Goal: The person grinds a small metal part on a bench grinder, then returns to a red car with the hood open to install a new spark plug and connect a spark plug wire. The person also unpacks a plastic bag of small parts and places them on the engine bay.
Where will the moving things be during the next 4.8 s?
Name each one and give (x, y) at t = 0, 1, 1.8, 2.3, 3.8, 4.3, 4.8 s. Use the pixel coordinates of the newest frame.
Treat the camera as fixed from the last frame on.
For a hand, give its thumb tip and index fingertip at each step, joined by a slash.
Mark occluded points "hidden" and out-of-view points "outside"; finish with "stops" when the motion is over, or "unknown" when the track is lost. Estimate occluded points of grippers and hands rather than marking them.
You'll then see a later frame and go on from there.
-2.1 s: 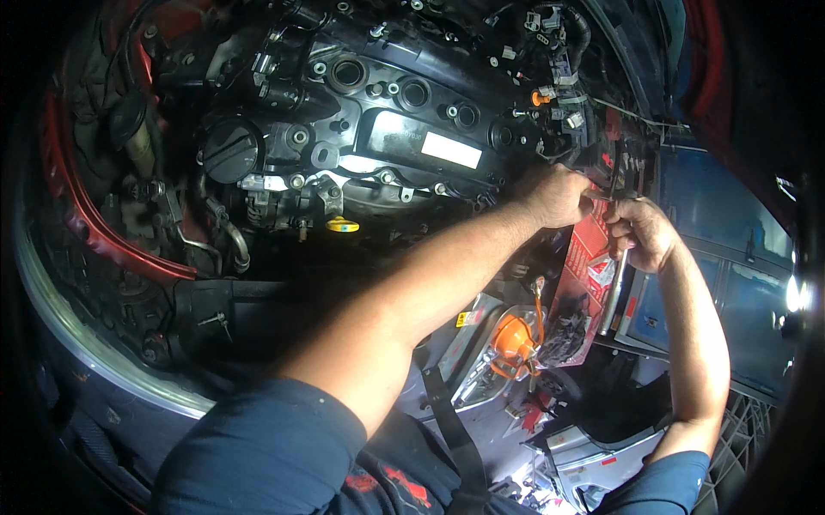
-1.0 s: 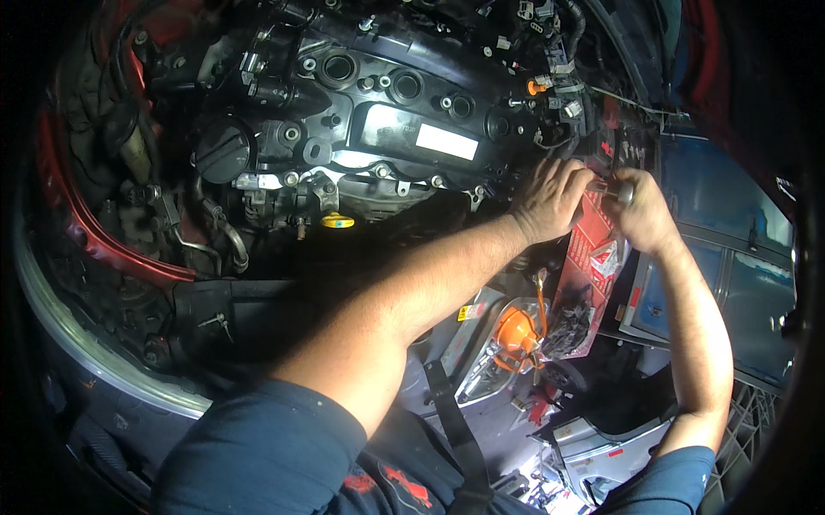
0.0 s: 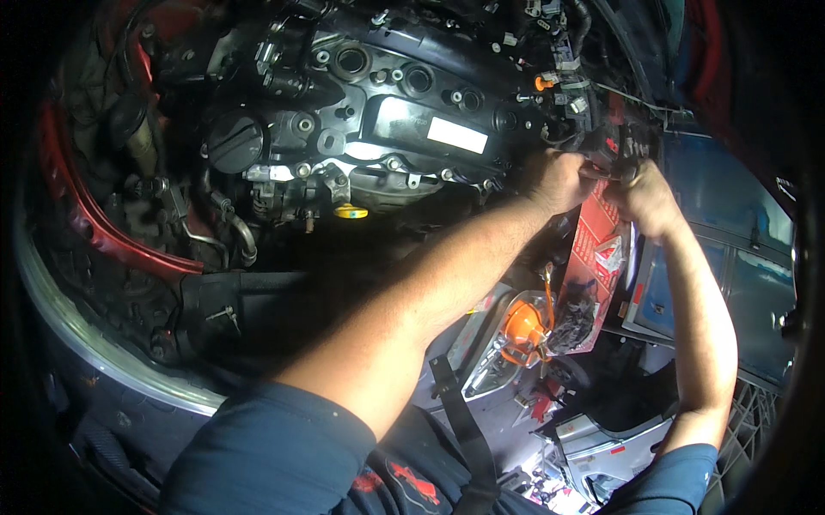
chrome ratchet wrench with extension: (632, 212) (604, 180) (609, 180) (606, 181) (601, 92) (596, 98) (640, 171)
left hand: (588, 179)/(576, 176) (585, 194)/(586, 163) (627, 169)/(627, 175) (622, 158)/(614, 171) (580, 104)/(573, 93) (569, 106)/(571, 102) (616, 126)/(613, 116)
right hand: (612, 191)/(612, 184) (609, 196)/(601, 177) (604, 185)/(603, 182) (601, 200)/(600, 195) (632, 101)/(637, 99) (623, 102)/(623, 92) (618, 108)/(616, 111)

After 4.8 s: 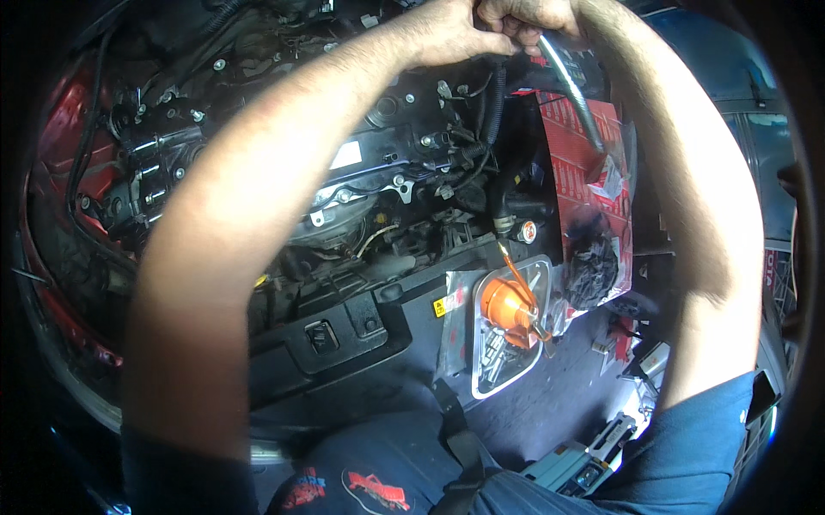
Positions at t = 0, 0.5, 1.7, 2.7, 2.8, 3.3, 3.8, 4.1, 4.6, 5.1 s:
chrome ratchet wrench with extension: (562, 75) (503, 5) (561, 86) (480, 13) (550, 80) (481, 4) (484, 19) (475, 15) (475, 14) (567, 88)
left hand: (503, 41)/(499, 32) (509, 30)/(491, 22) (487, 57)/(480, 42) (481, 44)/(476, 29) (493, 38)/(487, 26) (482, 46)/(476, 27) (483, 52)/(480, 31) (474, 48)/(472, 36) (474, 50)/(468, 36) (479, 47)/(478, 32)
right hand: (485, 21)/(489, 25) (497, 19)/(501, 10) (481, 29)/(490, 35) (475, 14)/(484, 5) (459, 19)/(474, 29) (473, 26)/(478, 23) (476, 20)/outside (480, 25)/(471, 6) (473, 12)/outside (475, 23)/(489, 26)

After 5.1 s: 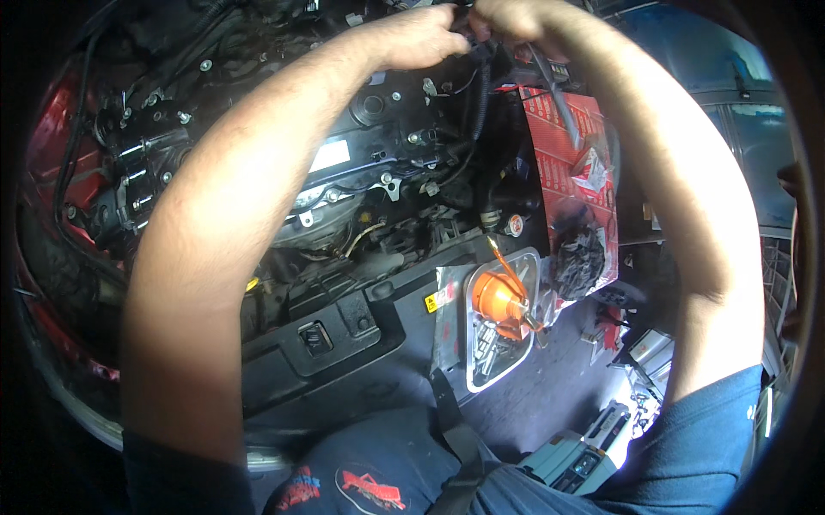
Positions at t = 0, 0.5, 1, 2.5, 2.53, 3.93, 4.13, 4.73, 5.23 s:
chrome ratchet wrench with extension: (552, 84) (540, 93) (542, 91) (501, 16) (502, 14) outside outside (227, 61) (257, 97)
left hand: (465, 44)/(463, 30) (464, 42)/(463, 32) (448, 44)/(452, 41) outside/(490, 12) outside/(490, 12) outside outside (213, 39)/(252, 60) (269, 145)/(256, 131)
right hand: (462, 21)/(475, 24) (464, 23)/(472, 29) (467, 22)/(472, 20) (507, 26)/(516, 33) (508, 24)/(519, 35) outside (363, 30)/outside (263, 103)/(258, 62) (246, 128)/(251, 94)

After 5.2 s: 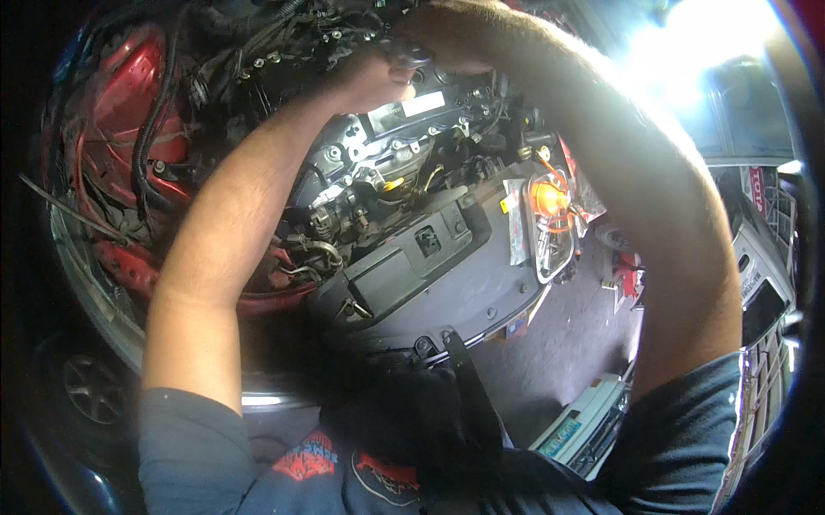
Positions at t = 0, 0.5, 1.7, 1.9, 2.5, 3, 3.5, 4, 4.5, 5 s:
chrome ratchet wrench with extension: (409, 57) (397, 101) (282, 95) (377, 35) (397, 40) (365, 40) (375, 48) (413, 40) (416, 71) (417, 25)
left hand: (410, 88)/(396, 80) (408, 71)/(406, 73) (413, 44)/(389, 49) (407, 67)/(383, 68) (403, 76)/(376, 77) (341, 69)/(346, 54) (350, 77)/(356, 61) (367, 74)/(379, 65) (391, 89)/(384, 70) (405, 18)/(410, 47)
right hand: (414, 71)/(407, 54) (372, 132)/(382, 142) (380, 63)/(355, 24) (390, 10)/outside (394, 44)/(406, 2) (381, 120)/(423, 58) (443, 86)/(491, 48) (436, 67)/(462, 20) (415, 56)/(416, 14) (448, 37)/(448, 21)

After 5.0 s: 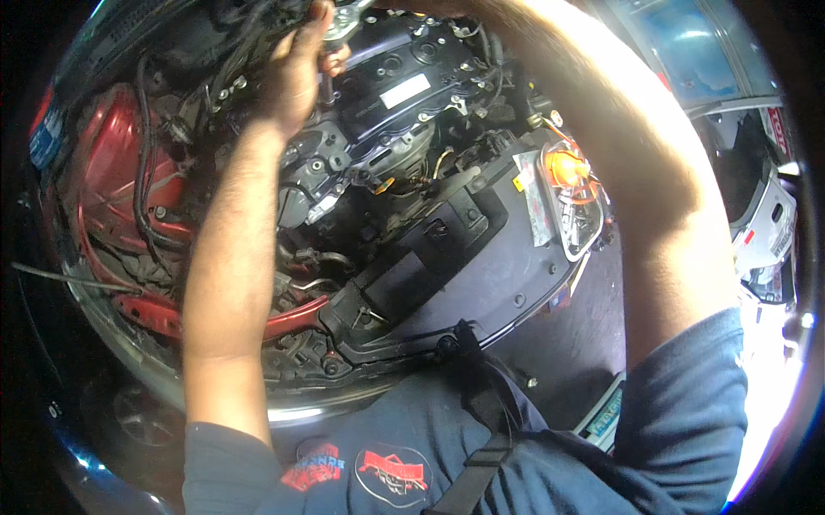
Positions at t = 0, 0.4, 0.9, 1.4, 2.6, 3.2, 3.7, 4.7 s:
chrome ratchet wrench with extension: (348, 17) (376, 34) (375, 44) (374, 48) (497, 304) (532, 294) (554, 323) (554, 323)
small red and white cardboard box: hidden hidden hidden hidden (652, 100) (603, 67) (645, 115) (614, 166)
clear plastic parts bag with red print: hidden hidden hidden hidden (657, 86) (617, 59) (659, 95) (623, 310)
left hand: (327, 15)/(350, 41) (311, 17)/(333, 30) (299, 16)/(324, 28) (313, 19)/(338, 34) (461, 315)/(454, 292) (521, 327)/(511, 315) (616, 217)/(609, 197) (571, 328)/(564, 329)
right hand: (397, 16)/outside (425, 48)/(430, 44) (436, 67)/(443, 69) (425, 70)/(434, 74) (528, 288)/(524, 268) (581, 64)/(612, 72) (610, 127)/(644, 107) (596, 187)/(620, 150)

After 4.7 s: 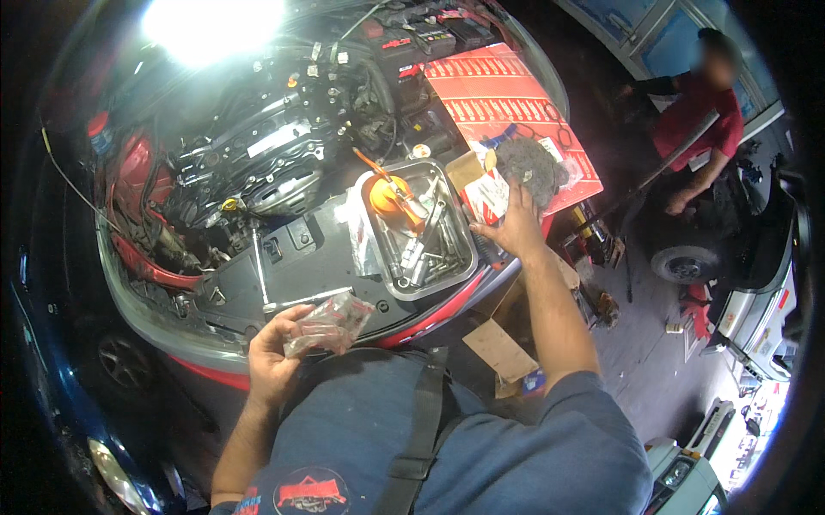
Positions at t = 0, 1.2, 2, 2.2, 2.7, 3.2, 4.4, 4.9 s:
clear plastic parts bag with red print: (327, 324) (277, 294) (274, 334) (278, 330) (260, 315) (257, 322) (263, 337) (259, 330)
left hand: (313, 343)/(301, 338) (263, 296)/(253, 279) (267, 339)/(294, 338) (296, 355)/(301, 332) (296, 382)/(304, 349) (306, 352)/(299, 331) (291, 363)/(288, 333) (286, 368)/(285, 354)
right hand: (481, 224)/(518, 176) (357, 274)/(359, 264) (325, 322)/(328, 295) (342, 320)/(340, 295) (342, 300)/(340, 285) (342, 283)/(340, 263) (321, 345)/(316, 347) (334, 317)/(309, 312)

